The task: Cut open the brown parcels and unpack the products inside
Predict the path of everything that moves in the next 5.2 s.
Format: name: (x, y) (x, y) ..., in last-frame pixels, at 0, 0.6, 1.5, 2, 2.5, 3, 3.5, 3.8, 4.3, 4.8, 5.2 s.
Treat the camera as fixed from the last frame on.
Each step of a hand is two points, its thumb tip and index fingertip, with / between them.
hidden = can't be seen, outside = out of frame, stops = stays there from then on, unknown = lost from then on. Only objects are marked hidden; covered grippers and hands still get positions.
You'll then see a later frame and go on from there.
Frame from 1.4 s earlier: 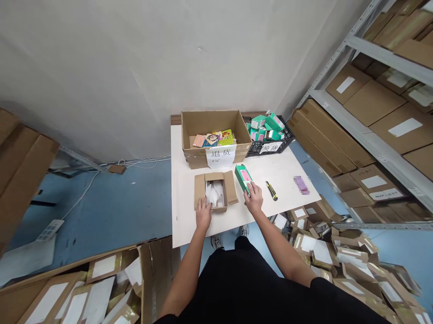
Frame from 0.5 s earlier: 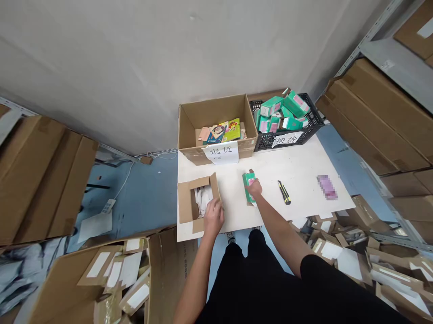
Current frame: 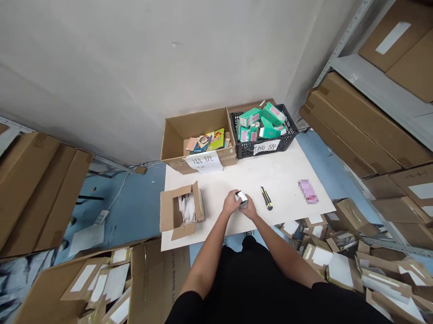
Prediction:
light blue tumbler with silver lid: hidden (240, 198) (241, 196) (240, 182) (241, 176) (248, 170) (251, 171) (250, 173) (240, 185) (239, 196) (240, 198)
left hand: (239, 199)/(240, 191) (245, 207)/(237, 190) (243, 210)/(240, 191) (244, 193)/(236, 174) (246, 179)/(225, 147) (256, 168)/(225, 138) (258, 168)/(226, 137) (258, 171)/(231, 140) (243, 181)/(235, 165) (240, 201)/(238, 187) (232, 201)/(230, 194)
right hand: (239, 207)/(243, 195) (248, 197)/(242, 191) (242, 199)/(246, 195) (243, 179)/(252, 175) (236, 196)/(251, 161) (244, 193)/(256, 157) (247, 190)/(264, 155) (246, 190)/(263, 156) (248, 196)/(251, 178) (244, 198)/(245, 204) (245, 200)/(245, 200)

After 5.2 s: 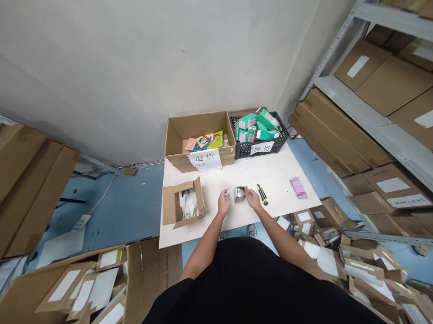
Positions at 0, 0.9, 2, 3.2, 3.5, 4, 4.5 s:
open brown carton with white padding: (186, 203) (186, 203) (186, 203) (271, 186) (390, 240) outside outside
green and pink product box: (239, 194) (249, 147) (249, 128) stops
left hand: (233, 194)/(230, 189) (251, 150)/(243, 143) (206, 169)/(205, 161) (263, 207)/(264, 206) (350, 239)/(351, 239) outside (334, 224)/(343, 216)
right hand: (244, 194)/(244, 194) (252, 148)/(253, 143) (218, 165)/(215, 156) (277, 210)/(275, 208) (373, 261)/(368, 255) outside (370, 235)/(378, 225)

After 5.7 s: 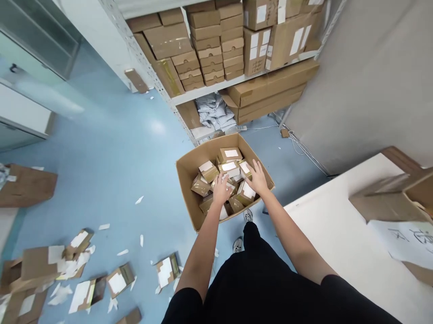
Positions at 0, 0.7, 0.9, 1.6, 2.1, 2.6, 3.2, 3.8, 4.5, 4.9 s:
small taped brown parcel with white label: (230, 155) (230, 155) (229, 152) (220, 152) (234, 145) (336, 203) (355, 271) (384, 278) (379, 276) (380, 286)
left hand: (229, 187)/(229, 176) (230, 163)/(229, 156) (224, 162)/(226, 156) (218, 162)/(217, 154) (226, 158)/(228, 147) (308, 201)/(325, 195) (328, 263)/(341, 251) (380, 269)/(391, 257) (361, 276)/(381, 260) (360, 282)/(381, 266)
right hand: (247, 177)/(246, 165) (240, 159)/(239, 150) (238, 159)/(237, 152) (229, 159)/(226, 150) (245, 156)/(242, 145) (333, 224)/(344, 213) (351, 297)/(361, 285) (383, 297)/(376, 295) outside outside

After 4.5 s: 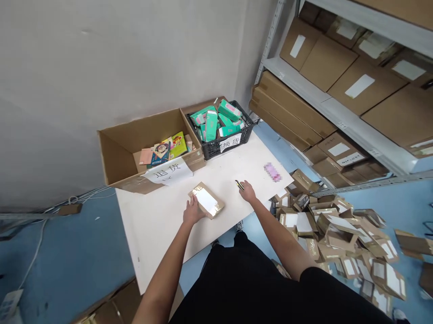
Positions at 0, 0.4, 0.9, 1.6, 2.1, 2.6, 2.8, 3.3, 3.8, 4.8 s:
small taped brown parcel with white label: (206, 201) (212, 201) (213, 199) (212, 200) (211, 200) (216, 197) (216, 198) (209, 201) (211, 200) (213, 198)
yellow and black utility knife: (240, 186) (242, 190) (212, 192) (213, 189) (222, 195) (245, 205) (239, 193) (221, 182) (236, 196) (227, 191)
left hand: (208, 213)/(197, 194) (212, 216)/(201, 195) (218, 212)/(204, 194) (219, 211)/(207, 191) (218, 212)/(206, 192) (220, 212)/(209, 191) (219, 212)/(210, 192) (218, 213)/(205, 206) (220, 205)/(214, 194) (210, 204)/(202, 198)
right hand: (240, 190)/(240, 182) (241, 191)/(241, 186) (213, 195)/(206, 187) (212, 196)/(207, 187) (221, 207)/(215, 197) (239, 210)/(232, 203) (234, 200)/(236, 190) (217, 189)/(220, 178) (229, 191)/(234, 195) (219, 193)/(226, 189)

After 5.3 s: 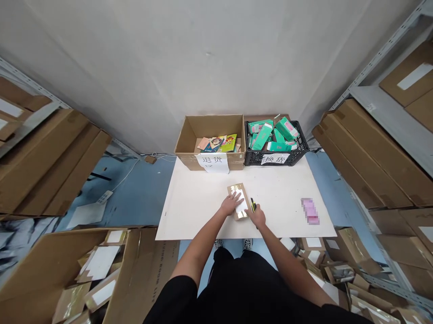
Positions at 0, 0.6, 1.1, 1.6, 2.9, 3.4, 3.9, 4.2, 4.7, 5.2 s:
small taped brown parcel with white label: (238, 201) (236, 198) (236, 198) (239, 201) (201, 200) (208, 201) (208, 202) (209, 201) (215, 200) (218, 202)
yellow and black utility knife: (254, 208) (262, 208) (262, 218) (256, 201) (215, 207) (216, 199) (215, 202) (215, 203) (234, 225) (236, 190)
left hand: (233, 211)/(245, 199) (243, 207)/(238, 196) (243, 206)/(237, 196) (234, 204)/(227, 195) (194, 215)/(195, 200) (207, 214)/(208, 196) (207, 212)/(209, 196) (208, 212)/(209, 196) (214, 211)/(213, 195) (222, 211)/(217, 202)
right hand: (246, 207)/(254, 206) (258, 198)/(258, 204) (255, 208)/(259, 214) (247, 199)/(254, 199) (212, 199)/(213, 201) (211, 194)/(213, 196) unknown

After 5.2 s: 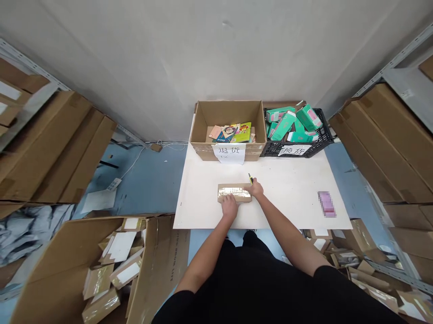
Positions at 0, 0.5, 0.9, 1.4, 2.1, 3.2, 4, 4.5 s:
small taped brown parcel with white label: (234, 193) (234, 192) (234, 191) (230, 193) (229, 188) (231, 188) (227, 197) (226, 196)
yellow and black utility knife: (252, 182) (258, 201) (260, 209) (242, 180) (249, 188) (270, 193) stops
right hand: (244, 186)/(251, 183) (253, 192)/(256, 197) (255, 201)/(258, 206) (236, 181)/(242, 181) (247, 181)/(247, 187) (272, 192)/(274, 190) (231, 187)/(237, 181) (234, 192)/(236, 186)

